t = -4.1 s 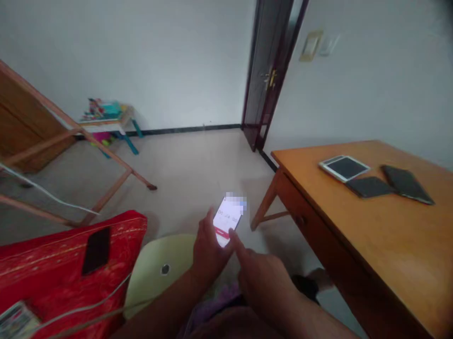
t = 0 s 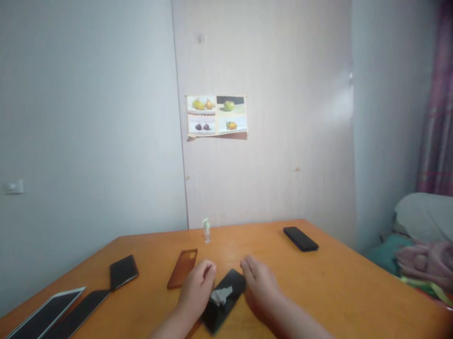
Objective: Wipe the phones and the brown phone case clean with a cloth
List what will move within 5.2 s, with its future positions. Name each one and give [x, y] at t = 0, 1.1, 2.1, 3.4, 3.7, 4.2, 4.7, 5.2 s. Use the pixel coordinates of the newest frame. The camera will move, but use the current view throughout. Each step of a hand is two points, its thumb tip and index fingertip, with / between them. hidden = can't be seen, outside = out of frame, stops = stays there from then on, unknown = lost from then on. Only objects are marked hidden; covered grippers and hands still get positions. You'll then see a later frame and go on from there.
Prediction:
small pale gray cloth: [221, 296] [228, 288] [236, 285] [240, 278] [236, 277] [243, 281] [244, 277] [241, 273]
left hand: [216, 266]/[216, 276] [226, 278]/[221, 269] [226, 287]/[222, 279] [230, 326]/[225, 282] [230, 327]/[224, 283] [238, 329]/[231, 296] [231, 331]/[216, 303] [227, 321]/[217, 302]
right hand: [244, 265]/[243, 275] [227, 295]/[218, 283] [244, 275]/[236, 275] [247, 279]/[245, 282] [244, 281]/[239, 277] [253, 282]/[245, 282] [247, 280]/[245, 282] [242, 283]/[240, 279]

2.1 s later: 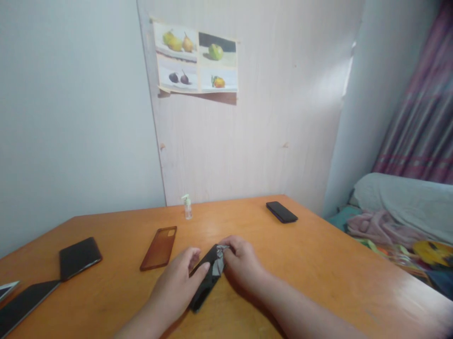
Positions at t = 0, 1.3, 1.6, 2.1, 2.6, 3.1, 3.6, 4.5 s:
teal-backed smartphone: [210, 277] [212, 271] [210, 274] [212, 272] [210, 273] [210, 273] [212, 272] [214, 268]
small pale gray cloth: [219, 261] [223, 253] [219, 253] [226, 256] [227, 251] [224, 248] [226, 244] [224, 258]
left hand: [208, 265]/[203, 257] [212, 302]/[206, 260] [212, 302]/[205, 260] [220, 304]/[213, 273] [213, 307]/[196, 281] [209, 297]/[198, 279] [208, 298]/[201, 265] [209, 296]/[201, 277]
right hand: [227, 250]/[219, 252] [230, 254]/[227, 257] [227, 257]/[222, 252] [236, 256]/[228, 257] [230, 254]/[228, 256] [225, 258]/[222, 254] [224, 257]/[222, 245] [232, 276]/[223, 260]

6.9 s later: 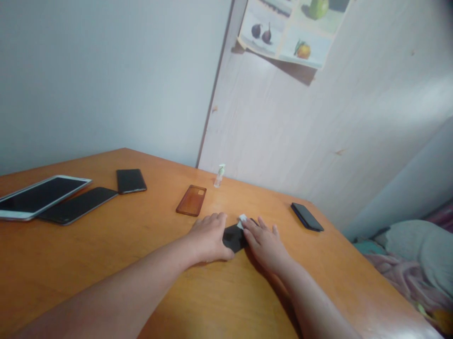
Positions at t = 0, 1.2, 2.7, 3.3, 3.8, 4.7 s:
small pale gray cloth: [242, 221] [253, 227] [227, 239] [241, 219] [251, 219] [256, 229]
left hand: [231, 256]/[227, 225] [231, 255]/[226, 235] [233, 257]/[225, 238] [230, 254]/[228, 227] [230, 254]/[228, 226] [234, 257]/[227, 235]
right hand: [242, 234]/[236, 224] [253, 243]/[246, 229] [238, 249]/[229, 236] [244, 230]/[239, 221] [249, 231]/[246, 219] [259, 244]/[253, 232]

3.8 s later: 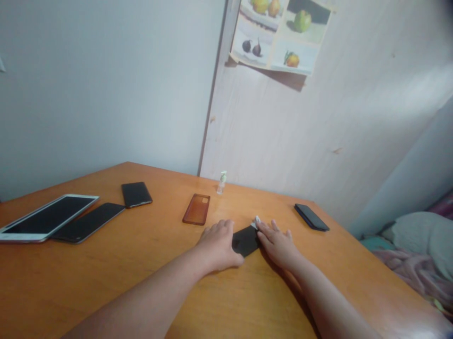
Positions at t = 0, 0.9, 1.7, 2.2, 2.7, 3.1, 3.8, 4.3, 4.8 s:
small pale gray cloth: [256, 223] [262, 233] [264, 232] [258, 229] [252, 227] [257, 220] [258, 218] [268, 223] [265, 230]
left hand: [239, 260]/[234, 232] [243, 264]/[234, 242] [240, 260]/[234, 240] [239, 259]/[233, 238] [237, 256]/[230, 240] [236, 254]/[232, 236] stops
right hand: [256, 236]/[252, 224] [267, 248]/[260, 237] [265, 246]/[257, 239] [261, 241]/[254, 233] [256, 240]/[248, 231] [258, 236]/[252, 222] [256, 236]/[251, 221] [263, 241]/[259, 225] [267, 249]/[256, 236]

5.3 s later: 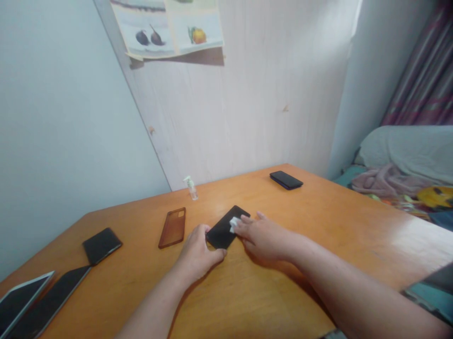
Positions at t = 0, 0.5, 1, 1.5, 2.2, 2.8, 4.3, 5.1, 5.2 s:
small pale gray cloth: [234, 225] [220, 237] [223, 224] [231, 207] [219, 235] [243, 214] [248, 207] [252, 214] [251, 214]
left hand: [221, 249]/[214, 237] [221, 249]/[214, 236] [221, 250]/[214, 236] [221, 251]/[214, 234] [221, 249]/[213, 236] [221, 250]/[214, 235] [210, 247]/[215, 222] [213, 248]/[218, 243] [215, 249]/[218, 243]
right hand: [246, 239]/[232, 233] [237, 246]/[223, 240] [236, 236]/[224, 228] [235, 224]/[229, 212] [234, 248]/[221, 235] [244, 227]/[241, 226] [248, 204]/[247, 204] [248, 210]/[252, 209] [248, 211]/[251, 210]

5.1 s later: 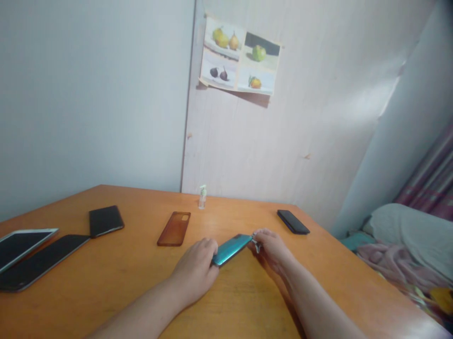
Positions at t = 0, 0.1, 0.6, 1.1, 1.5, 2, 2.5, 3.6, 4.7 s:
teal-backed smartphone: [231, 250] [230, 251] [230, 252] [230, 253] [229, 255] [225, 256] [228, 255] [224, 259] [231, 255]
small pale gray cloth: [256, 244] [254, 244] [255, 238] [251, 236] [247, 241] hidden hidden hidden hidden
left hand: [210, 265]/[216, 261] [211, 267]/[216, 261] [219, 274]/[220, 264] [219, 278]/[220, 265] [223, 280]/[221, 258] [219, 276]/[218, 253] [220, 275]/[218, 252] [221, 277]/[215, 244] [222, 276]/[214, 261]
right hand: [253, 238]/[256, 239] [252, 240]/[255, 240] [254, 240]/[254, 239] [250, 233]/[251, 232] [249, 238]/[248, 240] [241, 251]/[235, 245] [229, 262]/[224, 248] [229, 254]/[226, 244] [226, 283]/[222, 259]

